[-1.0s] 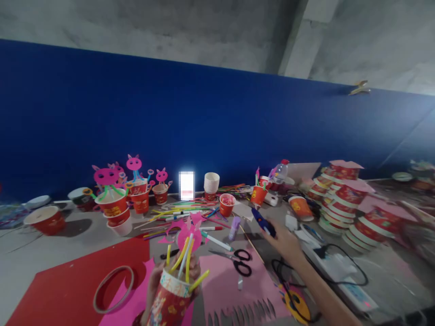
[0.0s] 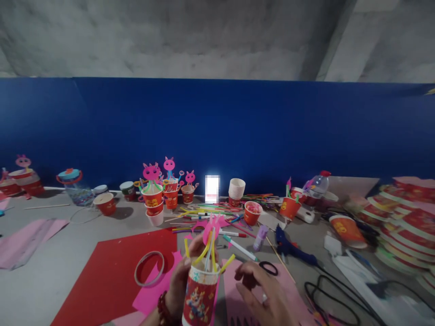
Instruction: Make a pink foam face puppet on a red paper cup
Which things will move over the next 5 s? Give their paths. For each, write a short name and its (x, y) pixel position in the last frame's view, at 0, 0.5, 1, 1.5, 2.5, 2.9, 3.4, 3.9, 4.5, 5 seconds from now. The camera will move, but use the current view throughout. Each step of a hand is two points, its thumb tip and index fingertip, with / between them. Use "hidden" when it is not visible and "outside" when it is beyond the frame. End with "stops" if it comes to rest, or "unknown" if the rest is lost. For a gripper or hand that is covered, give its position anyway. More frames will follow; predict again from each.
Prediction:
red paper cup puppet with pink face and yellow straw arms: (204, 278) (211, 268) (226, 267) (221, 251) (227, 255) stops
left hand: (194, 257)/(207, 237) (217, 277)/(196, 233) (193, 258)/(194, 237) (218, 269)/(214, 235) (195, 232)/(198, 230) (215, 218)/(214, 215) (221, 218)/(218, 221) (223, 218)/(218, 217) (224, 217)/(220, 220) (224, 217)/(223, 218)
right hand: (240, 281)/(237, 279) (212, 303)/(217, 262) (238, 296)/(227, 255) (231, 274)/(220, 244) (239, 279)/(225, 243) (237, 277)/(224, 242) (239, 281)/(225, 242) stops

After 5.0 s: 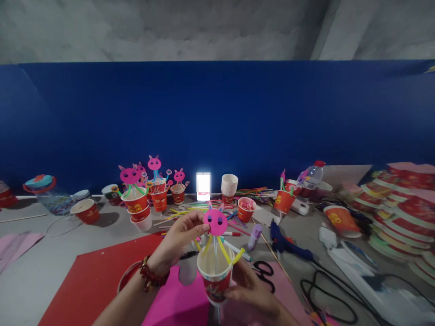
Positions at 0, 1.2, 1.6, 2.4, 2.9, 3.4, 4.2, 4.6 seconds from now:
red paper cup puppet with pink face and yellow straw arms: (215, 271) (216, 272) (216, 269) (219, 257) (210, 256) (212, 259) (213, 264) (213, 263)
left hand: (212, 225)/(210, 225) (215, 232)/(220, 220) (216, 234)/(220, 224) (202, 249)/(208, 224) (211, 270)/(208, 241) (202, 274)/(209, 243) (191, 263)/(213, 245) (192, 262)/(212, 246)
right hand: (228, 299)/(216, 253) (228, 298)/(214, 250) (227, 298)/(216, 249) (231, 282)/(219, 247) (221, 281)/(213, 246) (244, 262)/(240, 233) (255, 272)/(242, 252) (255, 275)/(243, 254)

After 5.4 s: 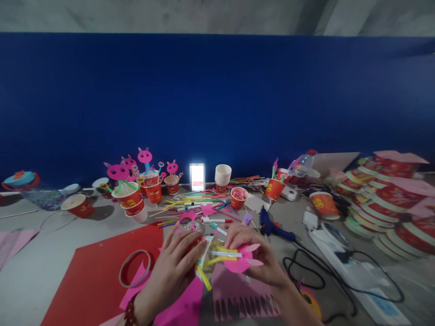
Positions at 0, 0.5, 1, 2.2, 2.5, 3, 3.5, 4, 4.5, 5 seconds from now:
red paper cup puppet with pink face and yellow straw arms: (207, 255) (208, 256) (210, 256) (212, 264) (220, 278) (214, 279) (216, 280) (208, 285) (195, 274) (190, 268)
left hand: (188, 255)/(208, 243) (192, 257)/(209, 244) (193, 256)/(209, 246) (198, 264)/(211, 249) (218, 321)/(215, 257) (214, 256)/(212, 252) (212, 249)/(210, 246) (206, 242)/(201, 250) (190, 235)/(186, 244) (184, 234)/(182, 241)
right hand: (235, 267)/(232, 253) (238, 272)/(233, 257) (235, 267)/(232, 247) (235, 269)/(246, 226) (229, 256)/(237, 214) (217, 254)/(221, 214) (221, 257)/(223, 212) (238, 229)/(231, 214) (239, 231)/(231, 226) (230, 235)/(234, 238)

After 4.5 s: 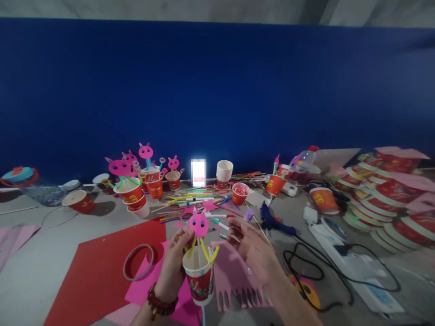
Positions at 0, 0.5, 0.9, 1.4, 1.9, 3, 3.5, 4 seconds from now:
red paper cup puppet with pink face and yellow straw arms: (199, 267) (194, 262) (193, 263) (195, 263) (195, 265) (195, 264) (186, 257) (187, 255)
left hand: (193, 230)/(189, 239) (188, 229)/(185, 236) (189, 230)/(186, 236) (190, 230)/(186, 238) (190, 230)/(186, 238) (190, 230)/(185, 239) (178, 225)/(176, 234) (179, 224)/(176, 232)
right hand: (242, 225)/(235, 221) (234, 229)/(237, 233) (225, 232)/(232, 237) (228, 228)/(232, 235) (230, 228)/(232, 233) (232, 229)/(233, 235) (335, 233)/(332, 250) (299, 235)/(299, 245)

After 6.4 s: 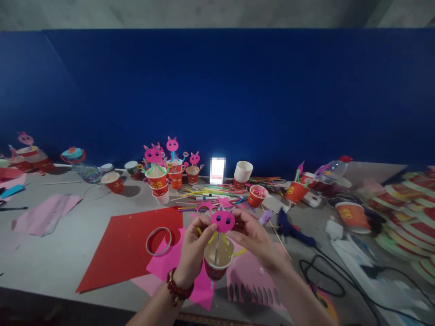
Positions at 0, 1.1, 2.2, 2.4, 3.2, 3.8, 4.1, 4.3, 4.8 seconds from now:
red paper cup puppet with pink face and yellow straw arms: (219, 254) (220, 255) (223, 240) (223, 235) (228, 222) (211, 207) (210, 207) (208, 209) (214, 219)
left hand: (215, 225)/(210, 227) (212, 225)/(207, 226) (231, 249)/(223, 225) (230, 244)/(221, 221) (235, 231)/(224, 207) (218, 213)/(209, 196) (213, 209)/(209, 200) (206, 207)/(206, 204) (222, 235)/(217, 221)
right hand: (227, 229)/(225, 218) (230, 265)/(226, 226) (232, 244)/(231, 226) (239, 245)/(241, 233) (193, 283)/(181, 267) (230, 258)/(225, 264) (225, 253)/(222, 261) (229, 243)/(226, 240) (215, 252)/(214, 258)

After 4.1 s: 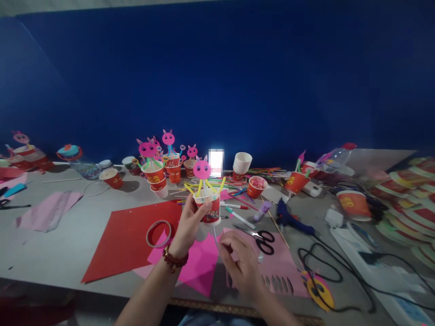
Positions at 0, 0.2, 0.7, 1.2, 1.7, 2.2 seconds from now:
red paper cup puppet with pink face and yellow straw arms: (207, 199) (205, 201) (212, 211) (219, 222) (218, 224) (214, 223)
left hand: (210, 201)/(206, 192) (203, 200)/(203, 196) (220, 227)/(215, 213) (225, 240)/(220, 222) (224, 243)/(216, 218) (221, 239)/(212, 212)
right hand: (222, 245)/(220, 252) (227, 235)/(224, 231) (213, 243)/(213, 249) (220, 250)/(212, 246) (219, 252)/(211, 249) (217, 259)/(213, 263)

